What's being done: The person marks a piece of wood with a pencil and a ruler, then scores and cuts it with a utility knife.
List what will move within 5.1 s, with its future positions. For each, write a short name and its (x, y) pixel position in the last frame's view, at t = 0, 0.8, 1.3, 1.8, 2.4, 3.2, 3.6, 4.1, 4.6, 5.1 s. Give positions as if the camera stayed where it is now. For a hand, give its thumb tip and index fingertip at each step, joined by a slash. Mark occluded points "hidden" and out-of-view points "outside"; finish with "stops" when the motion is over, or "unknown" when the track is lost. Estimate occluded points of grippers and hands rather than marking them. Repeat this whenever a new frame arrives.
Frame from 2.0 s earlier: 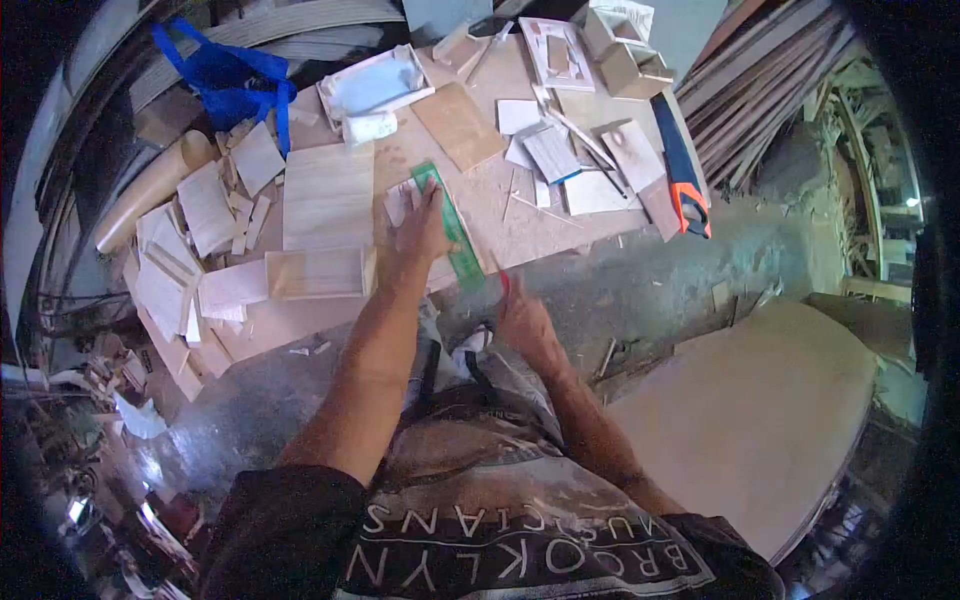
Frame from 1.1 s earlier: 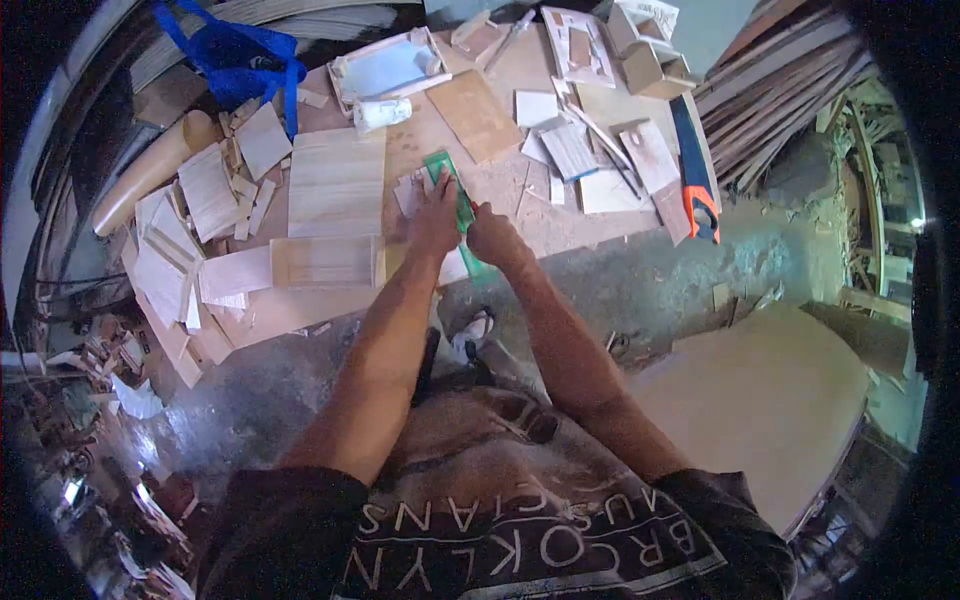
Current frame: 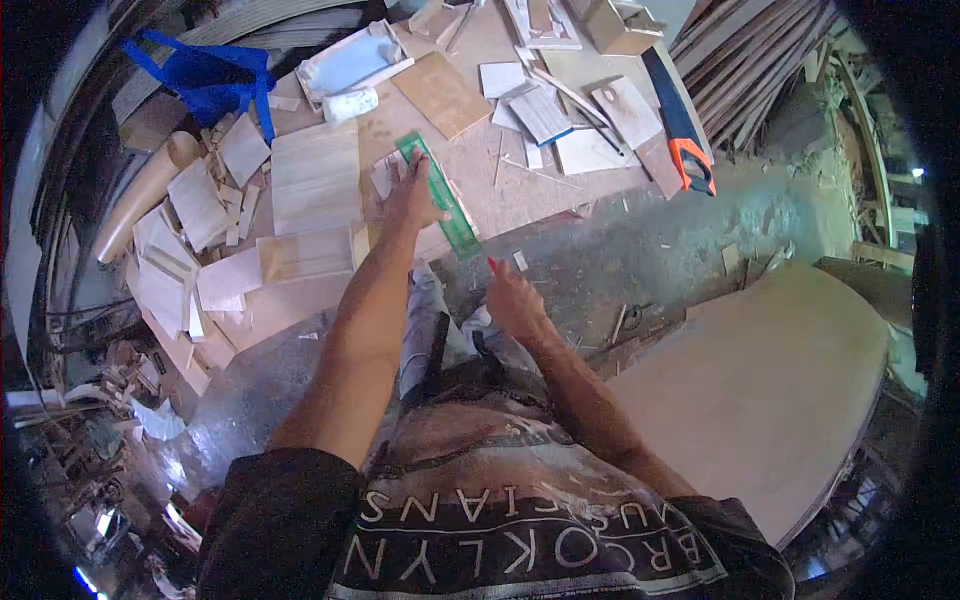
red utility knife: (492, 264) (461, 205) (484, 248) (463, 178) (434, 151) (435, 167) (431, 143) (431, 153) stops
left hand: (444, 217)/(421, 154) (440, 210)/(423, 154) (444, 216)/(422, 157) (441, 216)/(422, 158) (433, 195)/(428, 157) (435, 201)/(427, 159) (428, 191)/(428, 162) (427, 189)/(426, 160) (432, 199)/(426, 159) (442, 210)/(426, 159)
right hand: (496, 282)/(506, 272) (461, 222)/(471, 213) (482, 266)/(491, 253) (466, 198)/(475, 186) (429, 162)/(444, 161) (431, 187)/(447, 179) (430, 154)/(445, 155) (426, 185)/(441, 171) (427, 156)/(444, 157) (423, 169)/(441, 167)

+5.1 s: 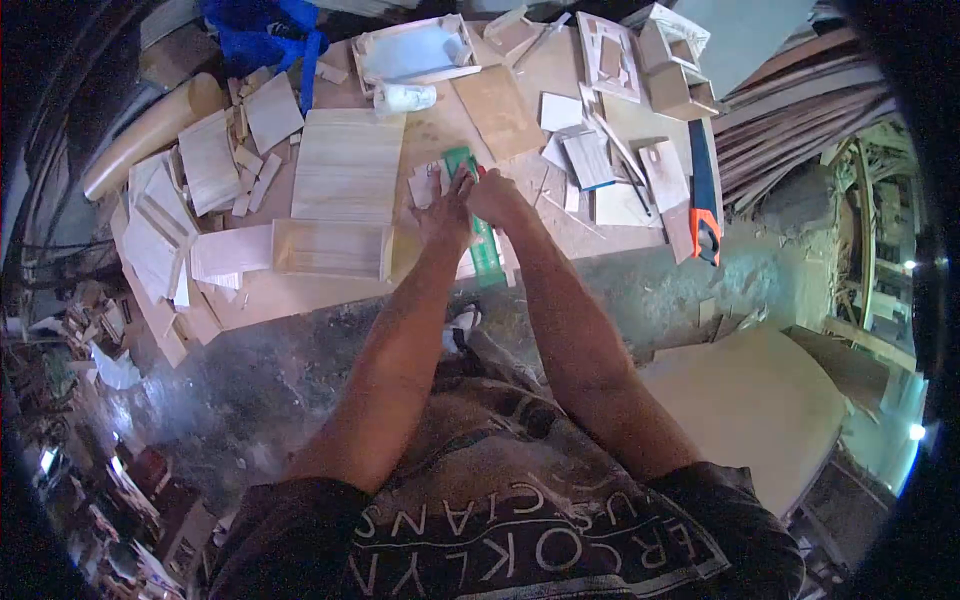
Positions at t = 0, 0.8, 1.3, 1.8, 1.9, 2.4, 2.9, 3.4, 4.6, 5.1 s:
red utility knife: (482, 171) (480, 171) (495, 222) (482, 167) (481, 167) (483, 183) (487, 199) (492, 193) (488, 193) (494, 222)
left hand: (473, 230)/(469, 175) (469, 232)/(469, 176) (466, 227)/(468, 178) (460, 217)/(469, 178) (465, 209)/(470, 174) (463, 215)/(470, 177) (466, 225)/(471, 176) (467, 225)/(470, 173) (463, 218)/(471, 179) (467, 224)/(469, 176)
right hand: (469, 188)/(484, 189) (473, 189)/(488, 192) (491, 244)/(501, 235) (480, 175)/(491, 183) (468, 180)/(482, 182) (474, 202)/(488, 197) (485, 221)/(492, 223) (492, 211)/(502, 209) (481, 225)/(492, 210) (485, 253)/(493, 240)

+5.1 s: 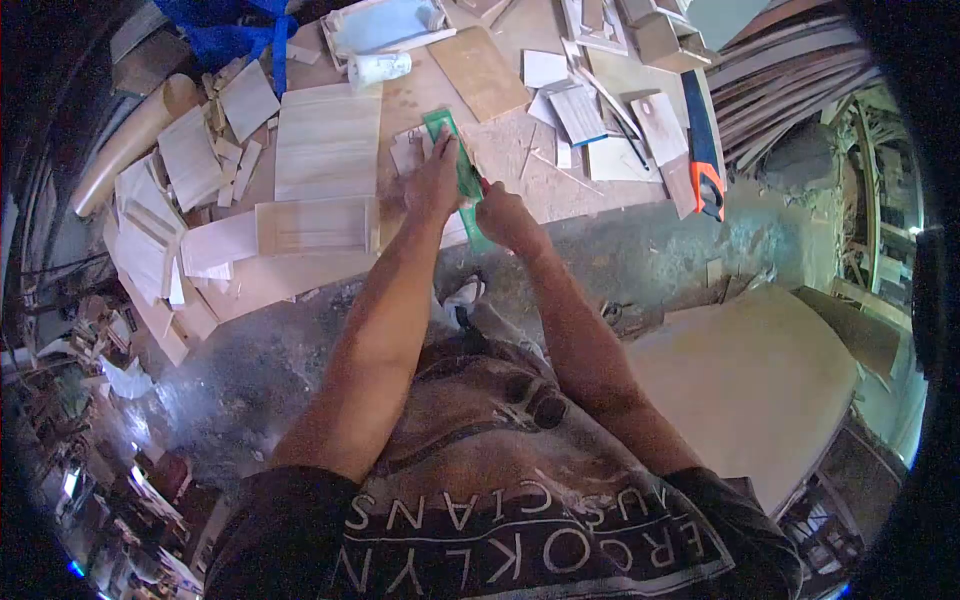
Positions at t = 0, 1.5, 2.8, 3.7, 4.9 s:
red utility knife: (483, 184) (489, 206) (466, 134) stops
right hand: (476, 217)/(484, 203) (490, 231)/(502, 222) (460, 156)/(472, 153) (451, 144)/(472, 146) (456, 135)/(475, 136)

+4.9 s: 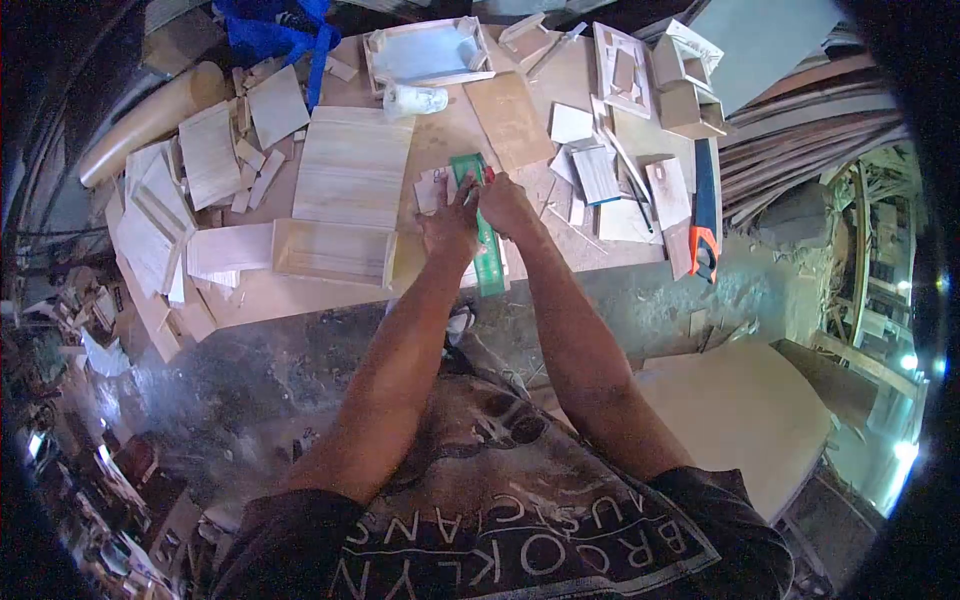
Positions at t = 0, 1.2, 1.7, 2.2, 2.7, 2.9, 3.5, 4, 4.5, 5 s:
red utility knife: (489, 175) (489, 185) (502, 191) (492, 201) (502, 251) (508, 282) (509, 291) (525, 245) (490, 193) (497, 229)
left hand: (471, 226)/(478, 185) (471, 221)/(479, 186) (469, 225)/(478, 183) (471, 224)/(477, 188) (478, 245)/(478, 186) (481, 251)/(478, 183) (479, 249)/(477, 181) (478, 250)/(478, 183) (469, 229)/(476, 184) (472, 224)/(476, 180)
right hand: (482, 182)/(498, 183) (481, 203)/(493, 197) (496, 208)/(508, 204) (488, 222)/(501, 217) (497, 272)/(509, 265) (506, 306)/(516, 297) (509, 304)/(518, 291) (515, 254)/(523, 253) (485, 205)/(495, 204) (494, 250)/(507, 245)

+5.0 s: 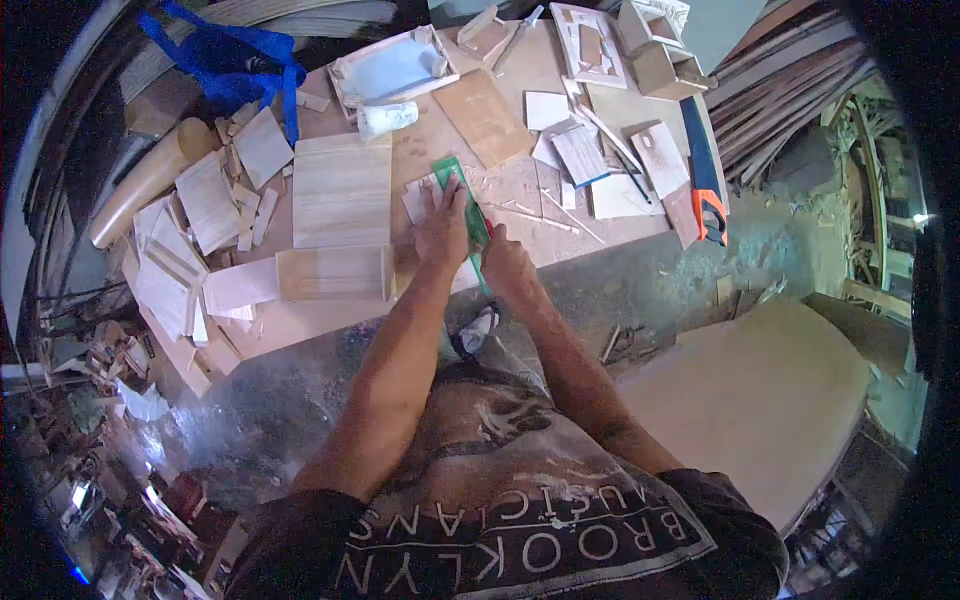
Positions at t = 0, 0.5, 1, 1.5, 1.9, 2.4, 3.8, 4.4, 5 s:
red utility knife: (487, 226) (469, 183) (490, 199) (474, 192) (472, 198) (471, 186) (569, 216) stops
green ruler: (473, 222) (471, 229) (473, 225) (471, 225) (473, 226) (476, 226) (466, 221) (521, 161) (515, 125)
marked thin wood panel: (442, 232) (442, 232) (443, 232) (441, 233) (444, 235) (444, 232) (445, 232) (456, 225) (467, 253)
left hand: (465, 226)/(460, 182) (463, 230)/(461, 187) (466, 234)/(461, 188) (462, 228)/(461, 188) (463, 228)/(462, 189) (461, 226)/(462, 187) (476, 247)/(460, 190) (488, 268)/(454, 236) (482, 306)/(471, 256)
right hand: (487, 248)/(501, 241) (469, 192)/(482, 191) (493, 215)/(503, 212) (473, 205)/(486, 206) (471, 213)/(485, 212) (476, 198)/(487, 212) (488, 280)/(497, 247) (564, 191)/(575, 173) (581, 174)/(595, 136)

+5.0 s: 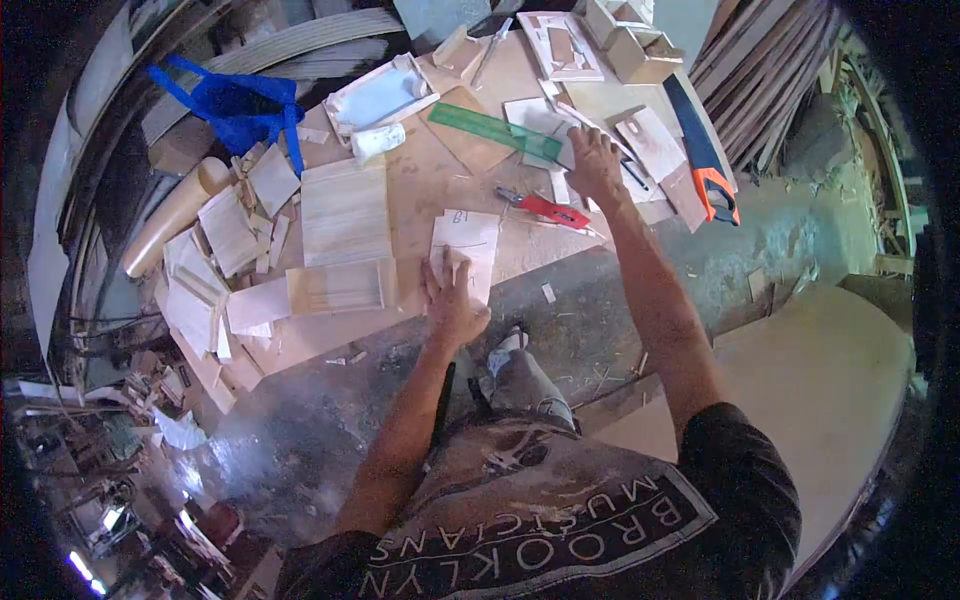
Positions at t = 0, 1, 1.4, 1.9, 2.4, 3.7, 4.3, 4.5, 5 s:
marked thin wood panel: (462, 258) (459, 286) (505, 276) stops
grey sanding block with blue edge: (578, 142) (543, 243) (571, 307) (519, 307) (564, 275) (486, 324) (477, 328) (480, 327) (494, 319)
left hand: (483, 310)/(466, 260) (456, 341)/(461, 293) (493, 310)/(508, 273) (531, 275)/(555, 252) (530, 275)/(553, 251) (523, 277)/(551, 264) (524, 278)/(553, 265) unknown
right hand: (567, 168)/(573, 128) (526, 249)/(554, 232) (572, 311)/(583, 294) (521, 311)/(535, 301) (565, 276)/(572, 267) (483, 323)/(502, 316) (478, 326)/(498, 321) (477, 324)/(498, 320) (501, 309)/(516, 301)

